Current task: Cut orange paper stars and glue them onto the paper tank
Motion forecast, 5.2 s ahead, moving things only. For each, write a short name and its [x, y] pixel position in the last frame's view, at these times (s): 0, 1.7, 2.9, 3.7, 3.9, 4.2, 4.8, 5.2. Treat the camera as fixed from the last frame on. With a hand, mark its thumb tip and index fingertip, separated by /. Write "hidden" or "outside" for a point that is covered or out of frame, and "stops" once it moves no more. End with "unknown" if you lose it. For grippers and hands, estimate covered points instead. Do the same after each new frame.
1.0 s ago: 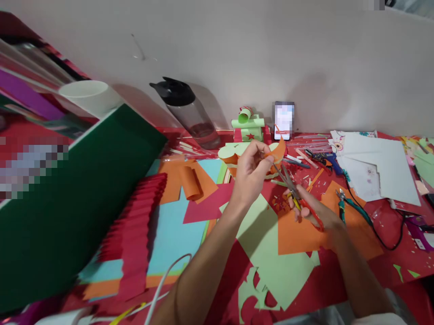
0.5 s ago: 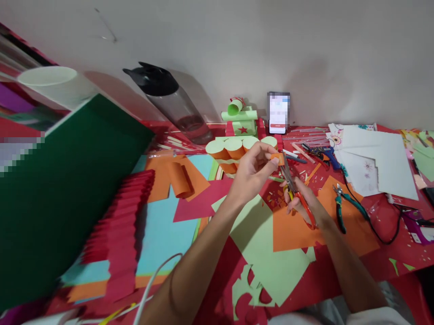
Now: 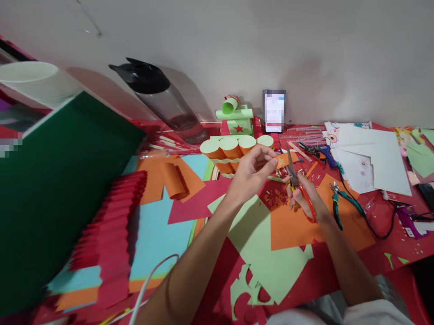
scissors with red and yellow handles: [295, 181] [315, 177] [281, 116] [294, 158] [297, 153] [301, 152] [298, 150] [297, 150]
orange paper strip: [285, 160] [266, 165] [266, 202] [286, 167] [288, 164] [289, 163] [283, 158] [281, 158]
left hand: [281, 160]/[275, 160] [256, 159]/[254, 155] [262, 192]/[263, 197] [275, 164]/[273, 163] [276, 163]/[275, 160] [281, 163]/[277, 164] [268, 159]/[266, 160] [267, 158]/[264, 159]
right hand: [293, 190]/[282, 182] [307, 186]/[302, 178] [276, 124]/[279, 113] [288, 173]/[287, 159] [294, 168]/[291, 154] [298, 165]/[296, 154] [293, 163]/[293, 150] [291, 162]/[292, 150]

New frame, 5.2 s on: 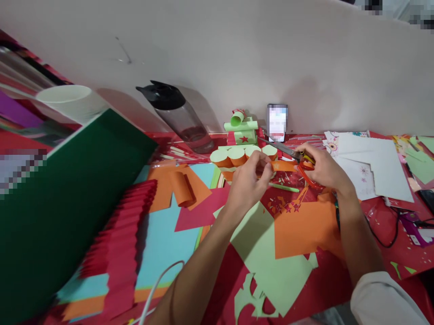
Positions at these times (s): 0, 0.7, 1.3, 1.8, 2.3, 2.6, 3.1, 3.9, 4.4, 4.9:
scissors with red and yellow handles: [299, 158] [318, 139] [296, 181] [274, 173] [273, 171] [272, 171] stops
orange paper strip: [284, 166] [284, 157] [265, 137] [269, 140] [272, 142] [270, 142] [264, 142] [257, 145] [254, 148] [253, 146]
left hand: [271, 166]/[268, 167] [259, 159]/[253, 160] [243, 143]/[232, 147] [248, 146]/[239, 149] [250, 148]/[243, 150] [249, 146]/[241, 149] [248, 147]/[240, 149] [251, 147]/[244, 152] [252, 149]/[245, 156] [251, 149]/[245, 158]
right hand: [293, 169]/[294, 158] [303, 152]/[313, 139] [292, 195]/[291, 194] [266, 183]/[270, 184] [265, 179]/[271, 183] [259, 180]/[270, 182] [258, 182]/[270, 180] [258, 183]/[270, 180] [261, 182]/[270, 181] [263, 178]/[268, 181]

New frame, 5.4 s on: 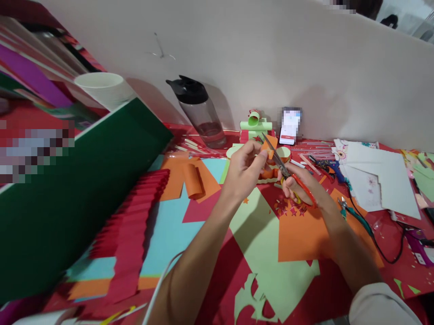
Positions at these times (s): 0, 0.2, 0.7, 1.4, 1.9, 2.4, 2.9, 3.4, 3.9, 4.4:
scissors with red and yellow handles: [284, 171] [284, 171] [284, 170] [280, 170] [280, 171] [280, 169] [284, 173] [285, 173] [299, 172] [338, 184]
orange paper strip: [270, 144] [270, 145] [271, 146] [269, 140] [270, 139] [271, 138] [273, 142] [276, 144] [275, 154] [274, 153]
left hand: [270, 151]/[264, 160] [270, 150]/[264, 159] [269, 152]/[263, 161] [270, 149]/[262, 159] [267, 149]/[260, 159] [269, 147]/[261, 158] [270, 153]/[260, 162] [269, 155]/[262, 165] [274, 160]/[267, 170] [275, 165]/[269, 177]
right hand: [283, 178]/[280, 183] [289, 181]/[281, 183] [285, 180]/[281, 183] [278, 178]/[277, 183] [273, 180]/[275, 183] [274, 180]/[277, 181] [288, 184]/[281, 182] [284, 183]/[283, 183] [297, 179]/[295, 185] [361, 197]/[330, 197]

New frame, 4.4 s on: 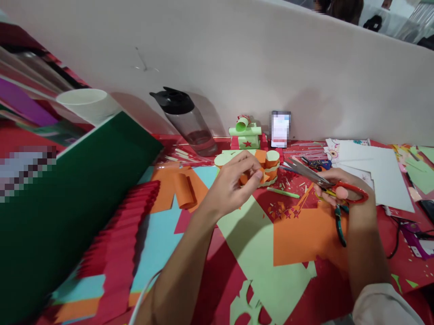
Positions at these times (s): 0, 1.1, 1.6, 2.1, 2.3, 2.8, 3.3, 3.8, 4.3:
scissors with red and yellow handles: [324, 184] [322, 177] [323, 173] [337, 163] [340, 162] [344, 158] [333, 161] [299, 162] [299, 160]
orange paper strip: [260, 157] [260, 160] [246, 160] [255, 149] [258, 148] [301, 187] [283, 227] [284, 182] [283, 180]
left hand: [261, 169]/[257, 181] [261, 176]/[258, 181] [244, 160]/[245, 166] [259, 150]/[259, 154] [260, 150]/[259, 154] [297, 178]/[298, 189] [280, 228]/[277, 229] [285, 180]/[280, 189] [283, 179]/[279, 187]
right hand: [344, 196]/[320, 198] [337, 188]/[314, 189] [340, 182]/[314, 185] [358, 172]/[326, 172] [360, 169]/[328, 171] [363, 161]/[331, 165] [346, 163]/[324, 169] [286, 184]/[291, 170] [285, 182]/[292, 166]

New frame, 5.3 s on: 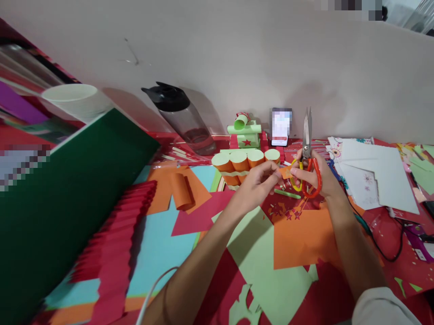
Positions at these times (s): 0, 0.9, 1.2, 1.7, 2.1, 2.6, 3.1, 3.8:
scissors with red and yellow handles: [307, 154] [309, 153] [308, 153] [295, 161] [282, 172] [277, 171] stops
orange paper strip: [286, 172] [285, 173] [283, 169] [269, 159] [257, 152] stops
left hand: [283, 175]/[279, 180] [291, 177]/[282, 184] [288, 171]/[280, 180] [274, 161]/[263, 172] [265, 154]/[252, 166] [265, 154]/[250, 167] [263, 155]/[250, 168] [262, 156]/[250, 167]
right hand: [288, 174]/[299, 161] [288, 171]/[300, 159] [288, 170]/[300, 159] [291, 176]/[290, 167] [274, 186]/[277, 182] [273, 180]/[275, 183] [272, 179]/[274, 183] [270, 185]/[277, 185]

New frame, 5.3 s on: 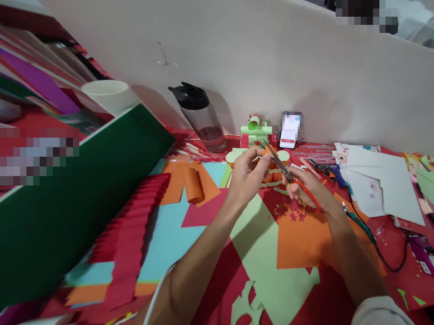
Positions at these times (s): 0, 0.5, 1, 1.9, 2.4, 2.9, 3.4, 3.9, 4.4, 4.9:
right hand: [289, 185]/[285, 185] [285, 183]/[286, 186] [280, 186]/[284, 185] [281, 185]/[285, 186] [286, 181]/[286, 185] [288, 181]/[287, 186] [292, 185]/[284, 185] unknown

